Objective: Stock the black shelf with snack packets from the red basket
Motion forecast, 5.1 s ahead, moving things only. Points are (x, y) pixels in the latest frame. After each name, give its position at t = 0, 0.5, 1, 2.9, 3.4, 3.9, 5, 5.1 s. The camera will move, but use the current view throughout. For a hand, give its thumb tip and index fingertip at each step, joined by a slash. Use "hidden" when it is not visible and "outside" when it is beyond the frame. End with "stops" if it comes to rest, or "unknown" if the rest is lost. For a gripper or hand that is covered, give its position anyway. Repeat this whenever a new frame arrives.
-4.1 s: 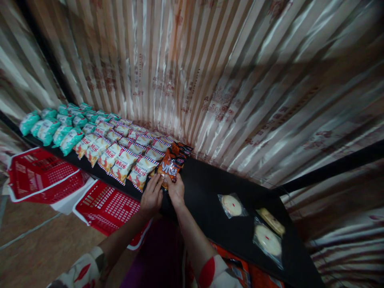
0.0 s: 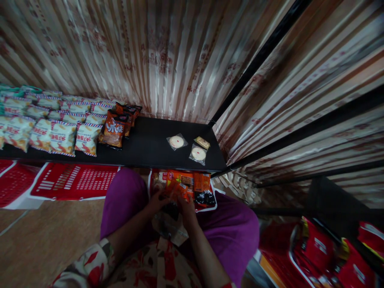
orange and black snack packet: (172, 198) (170, 199) (169, 202) (165, 193) (164, 194) (164, 194) (173, 198) (173, 197)
left hand: (172, 200)/(169, 191) (169, 200)/(167, 192) (168, 203)/(168, 194) (165, 191)/(164, 187) (164, 192)/(164, 187) unknown
right hand: (180, 195)/(185, 189) (178, 194)/(180, 191) (179, 193)/(177, 192) (167, 209)/(165, 208) (177, 205)/(175, 205) (174, 206)/(177, 203) (176, 209)/(177, 201) (177, 208)/(177, 201)

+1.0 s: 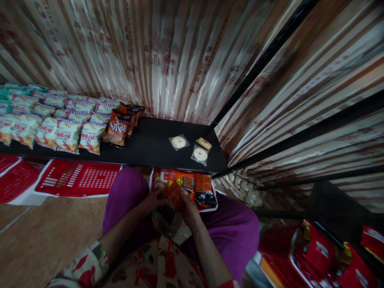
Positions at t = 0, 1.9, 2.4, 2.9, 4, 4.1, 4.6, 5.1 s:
orange and black snack packet: (171, 202) (167, 192) (166, 194) (165, 193) (175, 197) (175, 197) (164, 181) (133, 149)
left hand: (170, 202)/(170, 194) (167, 191)/(165, 187) (166, 191)/(166, 187) unknown
right hand: (181, 192)/(179, 191) (169, 208)/(166, 208) (178, 204)/(177, 205) (175, 206)/(178, 202) (178, 208)/(178, 201) (178, 208)/(179, 201) (168, 185)/(169, 180) (137, 155)/(140, 152)

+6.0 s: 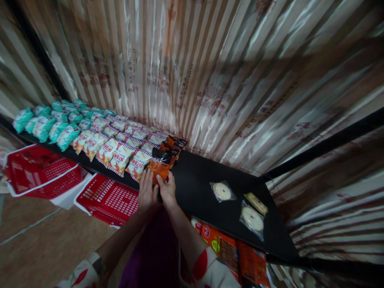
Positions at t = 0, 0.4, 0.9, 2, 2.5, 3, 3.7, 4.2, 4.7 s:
left hand: (156, 186)/(153, 172) (161, 182)/(154, 168) stops
right hand: (158, 176)/(163, 170) (161, 175)/(164, 169) (184, 151)/(185, 152) unknown

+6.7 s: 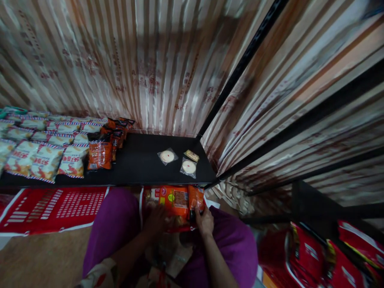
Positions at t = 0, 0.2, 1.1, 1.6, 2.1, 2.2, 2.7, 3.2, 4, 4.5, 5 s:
orange and black snack packet: (196, 205) (195, 205) (170, 208) (165, 208) (162, 208) (161, 209) (160, 216) stops
left hand: (166, 220)/(170, 211) (165, 219)/(168, 212) (166, 210)/(167, 204) (161, 206)/(160, 204) (159, 208)/(157, 205) (158, 208)/(156, 205) (158, 210)/(157, 207) (155, 205)/(159, 207) (161, 212)/(161, 209) (160, 209)/(160, 207) (158, 208)/(158, 209)
right hand: (198, 206)/(203, 204) (197, 205)/(202, 205) (172, 210)/(177, 209) (168, 211)/(166, 213) (160, 219)/(159, 220) (166, 214)/(165, 219) (163, 217)/(165, 202) (163, 217)/(168, 206) (162, 211)/(168, 212) (162, 213)/(167, 209) (164, 216)/(164, 214)

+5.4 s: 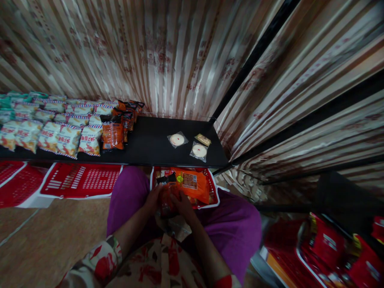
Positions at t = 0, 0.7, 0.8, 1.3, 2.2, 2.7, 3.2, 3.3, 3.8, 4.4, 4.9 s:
orange and black snack packet: (168, 193) (168, 191) (169, 191) (168, 192) (164, 191) (164, 191) (166, 191) (167, 189) (166, 180) (141, 159) (124, 152)
left hand: (164, 184)/(168, 186) (167, 188)/(167, 185) (169, 190)/(168, 186) (165, 192)/(162, 190) (166, 193)/(168, 194) (168, 194)/(167, 191) (168, 192)/(170, 190) (168, 191)/(171, 191) (164, 189)/(161, 180) (140, 175)/(139, 164) (123, 165)/(119, 156)
right hand: (172, 195)/(173, 194) (172, 196)/(171, 193) (173, 195)/(171, 193) (172, 198)/(175, 191) (167, 204)/(169, 193) (174, 202)/(171, 195) (171, 203)/(172, 198) (171, 202)/(171, 198) (168, 191)/(169, 184) (141, 171)/(146, 165) (122, 161)/(129, 154)

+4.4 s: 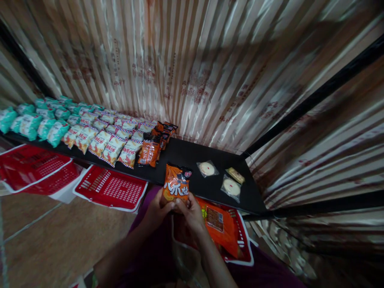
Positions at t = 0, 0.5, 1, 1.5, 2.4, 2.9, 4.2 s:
orange and black snack packet: (176, 186) (161, 173) (149, 159) (147, 157) (150, 157) (151, 155) (149, 154)
left hand: (174, 203)/(171, 189) (158, 186)/(153, 175) (144, 173)/(136, 163) (148, 170)/(136, 158) (149, 169)/(139, 157) (151, 166)/(141, 155) (151, 163)/(142, 152)
right hand: (177, 199)/(179, 192) (160, 184)/(164, 177) (149, 168)/(154, 161) unknown

